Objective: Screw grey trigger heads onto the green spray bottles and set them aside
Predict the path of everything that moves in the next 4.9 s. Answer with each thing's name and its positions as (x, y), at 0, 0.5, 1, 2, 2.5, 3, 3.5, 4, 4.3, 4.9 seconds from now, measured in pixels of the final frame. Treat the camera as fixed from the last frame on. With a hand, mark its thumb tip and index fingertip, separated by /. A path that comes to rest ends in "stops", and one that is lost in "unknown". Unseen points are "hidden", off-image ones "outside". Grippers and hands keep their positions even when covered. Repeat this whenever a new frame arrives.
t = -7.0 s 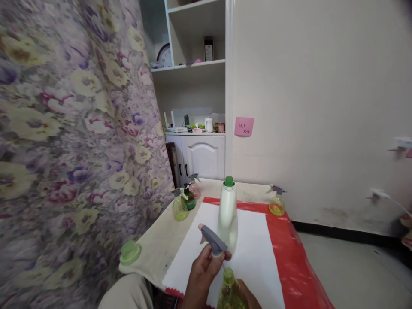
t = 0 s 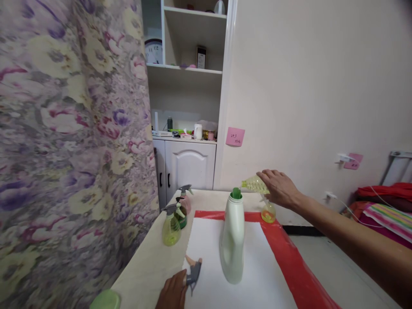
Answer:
green ribbed spray bottle: (257, 185) (259, 183) (258, 183) (257, 183) (256, 183) (251, 184) (246, 186) (245, 190) (251, 189) (270, 269)
grey trigger head with pink nozzle: (193, 272) (193, 272) (194, 273) (194, 273) (194, 273) (194, 272) (195, 272) (195, 273) (195, 273) (198, 265)
right hand: (268, 192)/(257, 176) (271, 191)/(258, 175) (272, 190)/(258, 175) (271, 188)/(257, 176) (270, 186)/(255, 176) (266, 183)/(250, 178) (251, 184)/(242, 181) (252, 187)/(241, 185) (261, 195)/(248, 183) (275, 284)/(269, 256)

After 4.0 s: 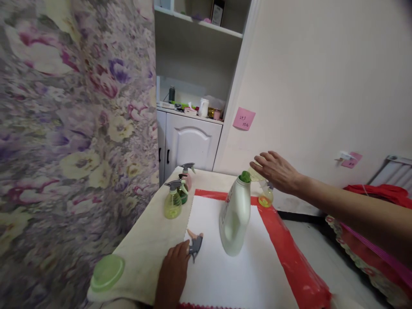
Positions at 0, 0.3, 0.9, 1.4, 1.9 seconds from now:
green ribbed spray bottle: (257, 173) (263, 173) (271, 247) (261, 279) (263, 285)
grey trigger head with pink nozzle: (195, 245) (195, 244) (199, 238) (217, 217) (234, 223)
left hand: (187, 254)/(191, 243) (186, 254)/(191, 242) (189, 253)/(194, 242) (230, 230)/(219, 218) (248, 239)/(236, 226)
right hand: (266, 171)/(253, 167) (273, 180)/(260, 166) (276, 260)/(269, 235) (267, 307)/(256, 257) outside/(257, 262)

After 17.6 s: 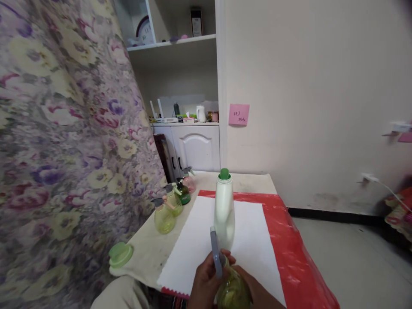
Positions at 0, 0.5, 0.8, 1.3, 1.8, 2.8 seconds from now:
grey trigger head with pale green nozzle: (216, 253) (206, 241) (194, 241) (198, 244) (200, 250) (198, 258)
left hand: (230, 267)/(229, 256) (217, 254)/(217, 242) (209, 248)/(207, 239) (210, 252)/(209, 243) (214, 259)/(213, 248) (217, 265)/(215, 251)

